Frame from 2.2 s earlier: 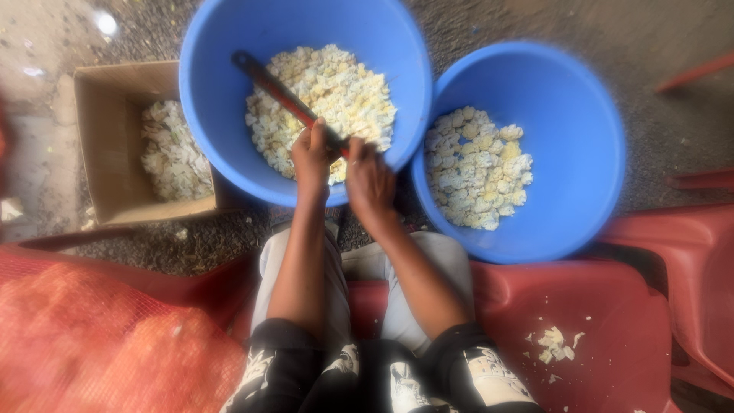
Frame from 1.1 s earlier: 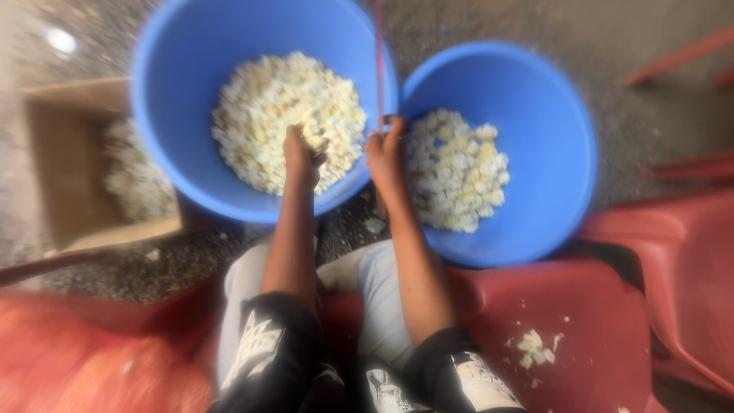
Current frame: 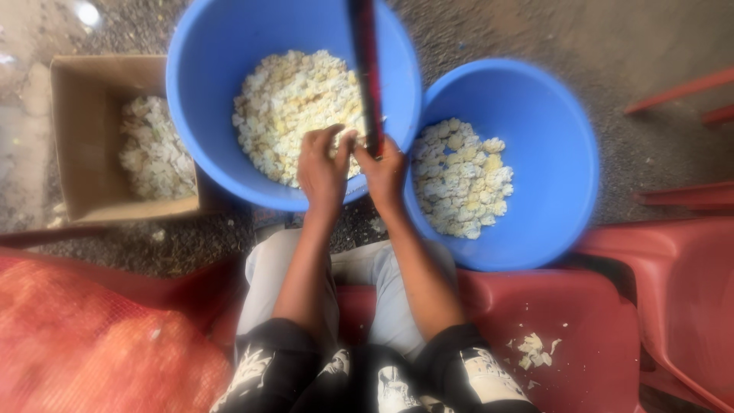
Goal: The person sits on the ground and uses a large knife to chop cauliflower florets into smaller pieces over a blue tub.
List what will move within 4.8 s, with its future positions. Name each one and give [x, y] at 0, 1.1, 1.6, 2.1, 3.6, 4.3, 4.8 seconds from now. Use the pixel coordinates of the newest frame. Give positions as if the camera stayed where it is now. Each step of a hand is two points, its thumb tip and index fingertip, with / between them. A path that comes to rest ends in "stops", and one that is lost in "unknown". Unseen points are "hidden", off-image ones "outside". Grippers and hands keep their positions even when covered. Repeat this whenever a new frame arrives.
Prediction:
large red and black knife: [369, 103] [383, 123] [376, 119] [380, 116] [375, 142] [364, 128] [359, 114]
cauliflower floret: [341, 141] [356, 192] [362, 189] [372, 179] [336, 167] [346, 175] [349, 170]
left hand: [351, 137]/[340, 130] [354, 172]/[358, 180] [361, 161]/[370, 170] [371, 165]/[366, 159] [327, 143]/[347, 142] [345, 156]/[350, 177] [353, 154]/[361, 158]
right hand: [353, 145]/[361, 146] [364, 170]/[385, 165] [363, 172]/[390, 159] [383, 159]/[394, 163] [361, 184]/[373, 182] [350, 181]/[364, 163] [360, 175]/[369, 164]

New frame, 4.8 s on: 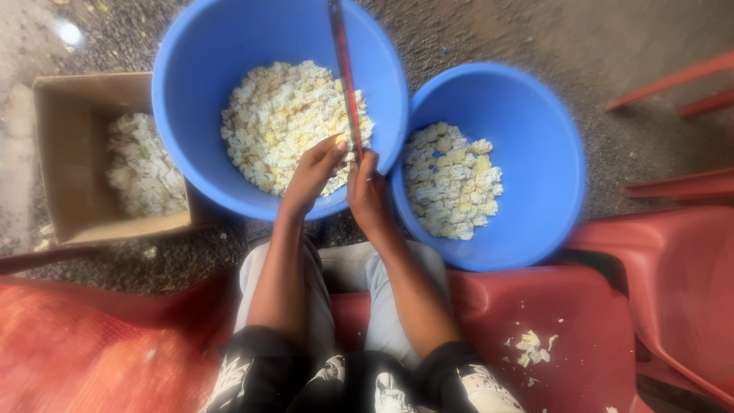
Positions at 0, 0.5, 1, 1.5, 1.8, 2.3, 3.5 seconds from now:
large red and black knife: [351, 103] [323, 119] [344, 108] [310, 117] [324, 112] [345, 104] [463, 122]
cauliflower floret: [342, 161] [337, 160] [323, 150] [325, 156] [324, 155] [322, 143] hidden
left hand: [345, 145]/[353, 148] [342, 140]/[346, 148] [309, 132]/[322, 132] [311, 127]/[327, 136] [314, 126]/[326, 142] [305, 126]/[320, 126] [452, 177]/[442, 175]
right hand: [353, 165]/[362, 154] [348, 155]/[356, 151] [351, 153]/[347, 150] [339, 167]/[340, 152] [334, 170]/[338, 149] [338, 159]/[343, 154] [462, 124]/[465, 115]

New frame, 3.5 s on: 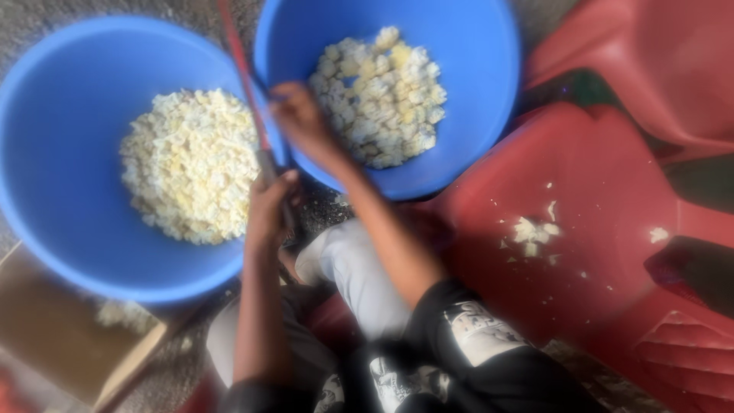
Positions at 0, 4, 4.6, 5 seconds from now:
large red and black knife: [256, 120] hidden hidden [168, 130]

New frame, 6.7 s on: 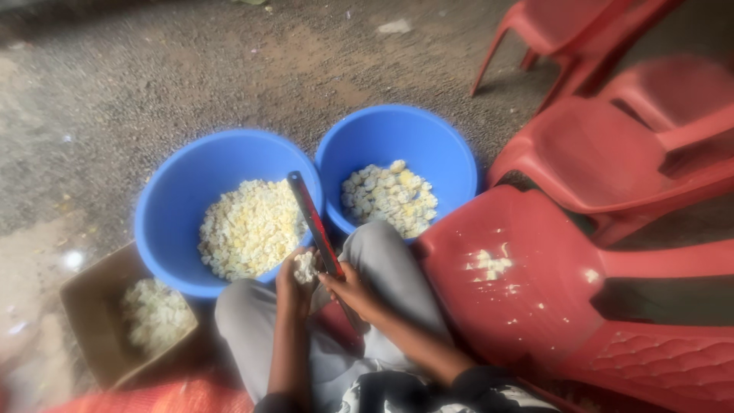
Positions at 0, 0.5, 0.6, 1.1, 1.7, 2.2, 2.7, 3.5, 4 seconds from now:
large red and black knife: [325, 247] [327, 234] [323, 236] [303, 259] [290, 265] [314, 257] [311, 258] [362, 235] [128, 335]
cauliflower floret: [305, 267] [322, 269] [319, 270] [308, 286] [304, 287] [323, 280] [322, 287] [306, 274] [297, 289]
white cauliflower stem piece: hidden hidden hidden hidden hidden hidden hidden [375, 272] [138, 326]
left hand: [294, 256]/[305, 247] [310, 251]/[326, 256] [305, 251]/[325, 256] [285, 262]/[315, 264] [279, 267]/[307, 278] [312, 263]/[324, 277] [302, 280]/[316, 280] [287, 264]/[304, 264] [292, 284]/[305, 282]
right hand: [323, 275]/[328, 273] [321, 274]/[329, 264] [319, 276]/[327, 265] [306, 284]/[312, 280] [306, 291]/[305, 298] [321, 288]/[323, 293] [320, 295]/[329, 295] [364, 277]/[361, 281] [174, 276]/[159, 282]

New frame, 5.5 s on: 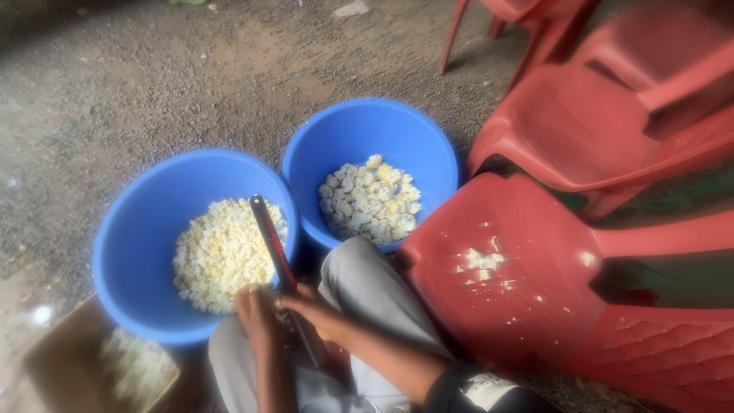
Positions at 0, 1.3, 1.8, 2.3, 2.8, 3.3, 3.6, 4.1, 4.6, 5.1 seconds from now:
large red and black knife: [284, 273] [256, 254] [219, 248] [221, 256] [224, 265] [235, 254] [262, 220] [262, 209] [266, 230] [249, 222]
cauliflower floret: [279, 310] [248, 272] [244, 258] [250, 261] [252, 276] [254, 271] [270, 263] [264, 252] [266, 231] [261, 234]
left hand: [256, 292]/[260, 288] [212, 267]/[243, 255] [208, 249]/[238, 240] [231, 244]/[247, 244] [221, 255]/[241, 250] [228, 252]/[252, 247] [262, 258]/[274, 249] [247, 245]/[256, 240] [242, 218]/[259, 216] [246, 220]/[258, 220]
right hand: [277, 301]/[276, 296] [279, 291]/[283, 274] [273, 289]/[269, 252] [276, 283]/[264, 244] [276, 274]/[253, 243] [266, 266]/[257, 239] [270, 255]/[271, 236] [267, 239]/[268, 231] [286, 237]/[281, 204] [286, 241]/[278, 207]

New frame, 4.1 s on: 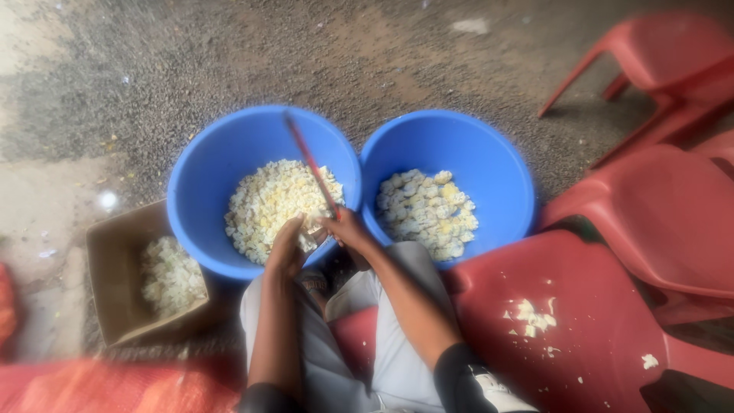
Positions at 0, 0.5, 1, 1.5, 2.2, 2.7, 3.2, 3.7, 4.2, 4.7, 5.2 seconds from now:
large red and black knife: [323, 190] [322, 211] [309, 198] [299, 205] [314, 191] [286, 210] [274, 233] [262, 256] [283, 231] [312, 183] [295, 196]
cauliflower floret: [312, 231] [322, 212] [318, 214] [312, 221] [308, 208] [301, 217] [286, 239] [278, 268] [294, 250] [317, 214] hidden
left hand: [301, 219]/[308, 217] [306, 193]/[321, 196] [310, 195]/[320, 199] [303, 203]/[308, 209] [285, 198]/[307, 199] [287, 206]/[300, 217] [267, 218]/[285, 233] [272, 256]/[283, 261] [281, 231]/[295, 243] [295, 197]/[324, 208] [275, 205]/[270, 224]
right hand: [318, 219]/[321, 212] [338, 225]/[344, 192] [335, 228]/[341, 194] [333, 230]/[334, 199] [333, 228]/[338, 200] [316, 242]/[323, 205] [311, 248]/[308, 217] [291, 286]/[290, 250] [314, 254]/[314, 222] [317, 220]/[321, 203] [300, 228]/[308, 235]

